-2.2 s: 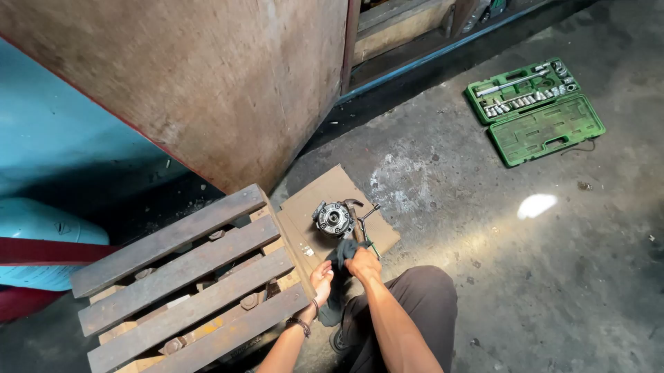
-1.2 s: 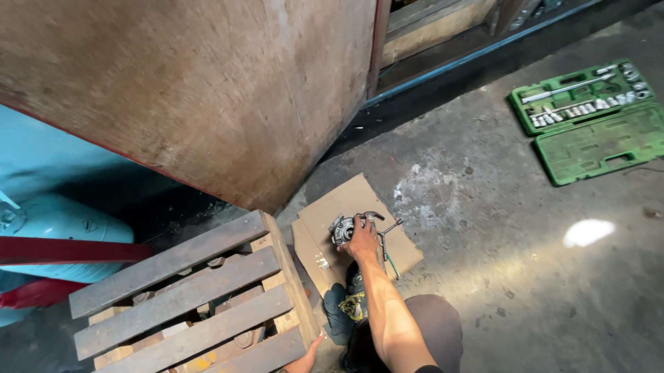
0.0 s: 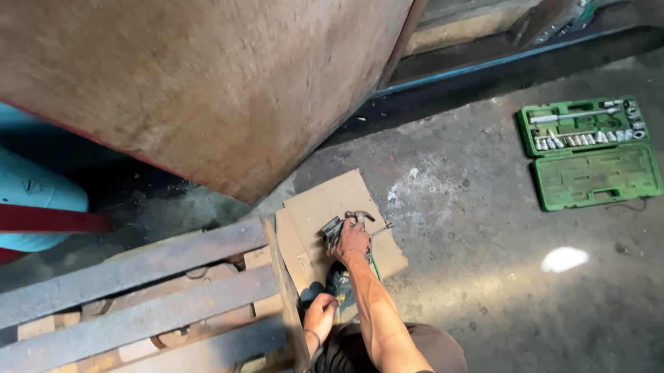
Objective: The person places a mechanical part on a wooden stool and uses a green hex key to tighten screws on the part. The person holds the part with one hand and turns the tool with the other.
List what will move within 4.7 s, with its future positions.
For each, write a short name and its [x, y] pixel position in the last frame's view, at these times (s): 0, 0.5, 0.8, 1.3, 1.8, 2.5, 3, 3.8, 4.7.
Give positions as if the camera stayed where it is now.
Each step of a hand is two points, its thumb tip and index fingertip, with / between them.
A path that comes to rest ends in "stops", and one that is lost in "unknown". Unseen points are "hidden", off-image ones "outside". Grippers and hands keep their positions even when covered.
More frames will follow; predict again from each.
silver metal compressor: [338, 235] [349, 241] [357, 243] [388, 227] [395, 240] [144, 337] [124, 327] [125, 338] [125, 340]
left hand: [334, 306]/[334, 304] [334, 265]/[338, 267] [338, 244]/[351, 248] [374, 237]/[365, 235] [373, 289]/[349, 252] outside/[104, 318] outside/[133, 335] [85, 254]/[75, 265] [56, 333]/[68, 284]
right hand: [329, 254]/[350, 224] [337, 260]/[367, 240] [343, 254]/[381, 240] [377, 257]/[421, 229] [411, 301]/[445, 241] outside/[206, 284] outside/[172, 268] outside/[145, 286] outside/[218, 262]

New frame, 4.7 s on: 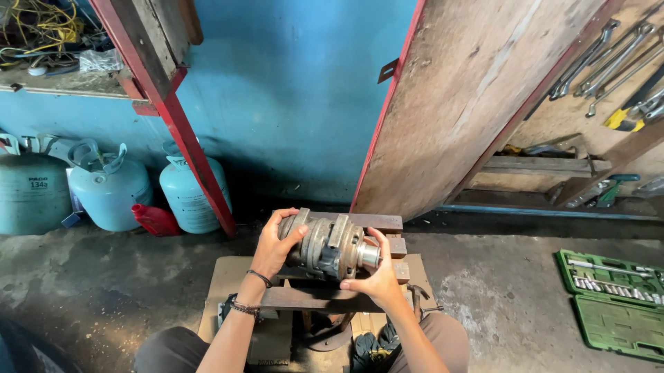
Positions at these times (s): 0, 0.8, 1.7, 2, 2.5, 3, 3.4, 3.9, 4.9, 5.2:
silver metal compressor: [327, 246] [337, 222] [329, 225] [331, 228] [334, 229] [335, 226] [348, 247] stops
dark rag with yellow print: [376, 349] [376, 349] [376, 349] [376, 349] [376, 349] [376, 349] [376, 349] [376, 349] [376, 349] [378, 334]
left hand: [302, 229]/[299, 214] [297, 223]/[299, 218] [300, 244]/[304, 245] [304, 241]/[312, 230] [292, 232]/[289, 205] [327, 243]/[308, 205] [322, 263]/[300, 241] [436, 314]/[434, 302] [396, 354]/[398, 347] [403, 343]/[402, 335]
right hand: [345, 290]/[368, 230] [336, 249]/[358, 194] [333, 250]/[330, 192] [339, 251]/[335, 194] [342, 262]/[345, 189] [351, 263]/[348, 190] [415, 225]/[418, 194] [450, 308]/[447, 307] [399, 349]/[399, 345] [394, 343]/[394, 343]

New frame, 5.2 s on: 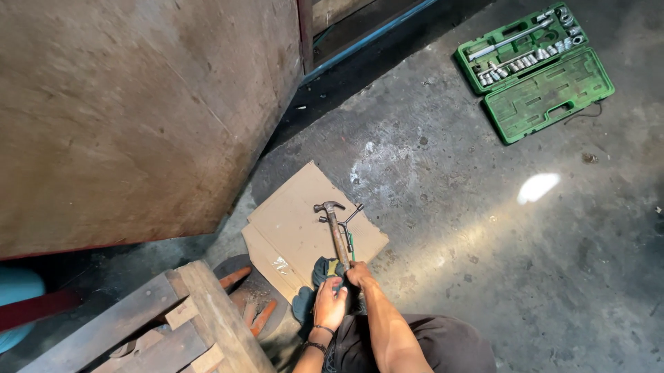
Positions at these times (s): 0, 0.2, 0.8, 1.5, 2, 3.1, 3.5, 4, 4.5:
green hex key: [352, 247] [352, 248] [357, 228] [359, 229] [334, 243] [357, 231] outside outside hidden
dark rag with yellow print: [319, 288] [316, 288] [326, 282] [330, 303] stops
Y-shaped socket wrench: [344, 223] [344, 223] [344, 223] [344, 224] [311, 249] hidden hidden hidden hidden
left hand: [344, 291]/[341, 280] [343, 287]/[339, 275] [332, 297]/[327, 288] [322, 330]/[316, 320] [319, 326]/[314, 317] outside outside outside outside
right hand: [347, 270]/[347, 266] [339, 268]/[345, 265] [355, 241]/[355, 243] [335, 250]/[344, 248] [319, 262]/[328, 264] [381, 224]/[380, 209] outside outside outside

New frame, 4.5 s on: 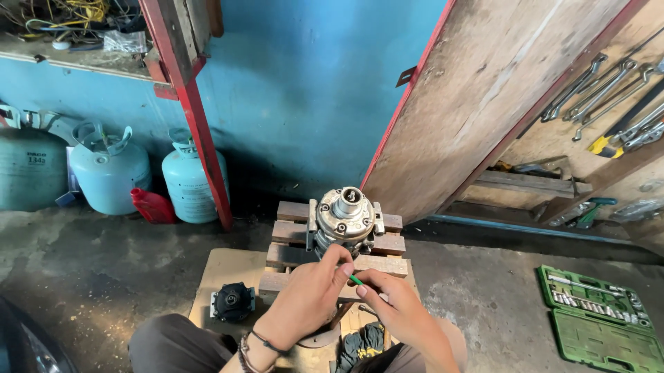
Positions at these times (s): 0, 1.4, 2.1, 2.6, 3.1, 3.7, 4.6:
green hex key: [359, 283] [388, 225] [385, 220] [383, 224] [378, 230] [379, 223] [384, 213]
left hand: [349, 270]/[346, 266] [363, 213]/[364, 184] [374, 224]/[374, 215] [366, 227]/[378, 222] [365, 231]/[374, 224] [367, 227]/[363, 224] [372, 214]/[380, 208]
right hand: [362, 291]/[354, 284] [388, 227]/[384, 221] [396, 230]/[387, 222] [392, 235]/[389, 224] [390, 242]/[389, 234] [399, 227]/[390, 226] [398, 216]/[392, 216]

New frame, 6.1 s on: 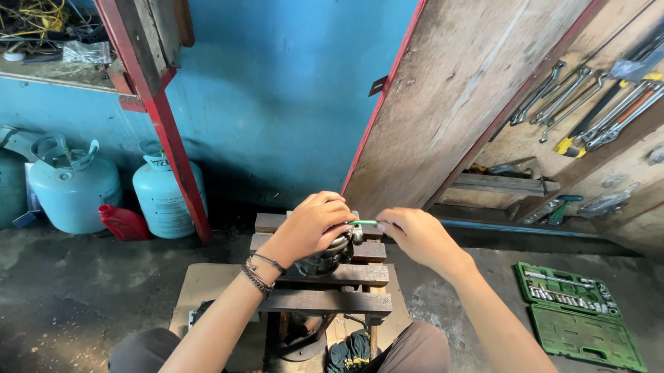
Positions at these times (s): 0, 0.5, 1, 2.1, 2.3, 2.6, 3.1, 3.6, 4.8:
green hex key: [367, 223] [358, 204] [367, 230] [367, 263] [364, 265] [366, 263] [344, 265] [369, 263] [378, 253]
left hand: [350, 226]/[351, 224] [351, 219]/[351, 220] [350, 221]/[354, 220] [343, 233]/[353, 225] [340, 234]/[353, 225] [340, 233]/[352, 226] [337, 235]/[353, 227] [343, 234]/[352, 226] [350, 224]/[351, 225]
right hand: [385, 228]/[385, 234] [365, 196]/[361, 189] [382, 241]/[380, 253] [359, 256]/[361, 267] [357, 258]/[358, 266] [358, 254]/[359, 263] [343, 253]/[340, 259] [364, 255]/[353, 260] [387, 257]/[379, 265]

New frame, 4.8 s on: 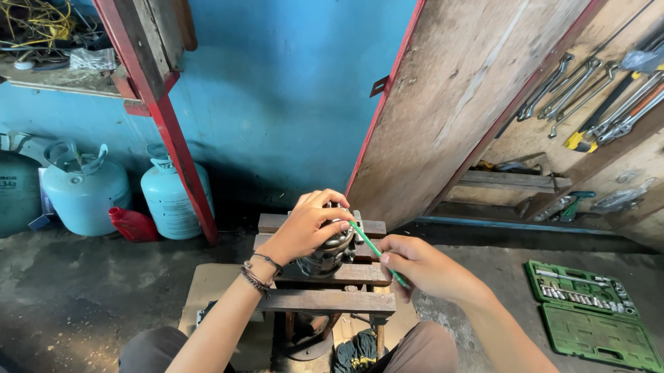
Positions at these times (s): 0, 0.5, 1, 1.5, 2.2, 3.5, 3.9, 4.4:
green hex key: [378, 254] [360, 261] [361, 261] [378, 225] [370, 207] [373, 259] [365, 209] [367, 205]
right hand: [387, 258]/[379, 266] [362, 260]/[360, 262] [361, 259]/[358, 261] [396, 229]/[393, 231] [385, 203]/[389, 199] [376, 265]/[381, 275] [378, 204]/[378, 196] [380, 202]/[383, 193]

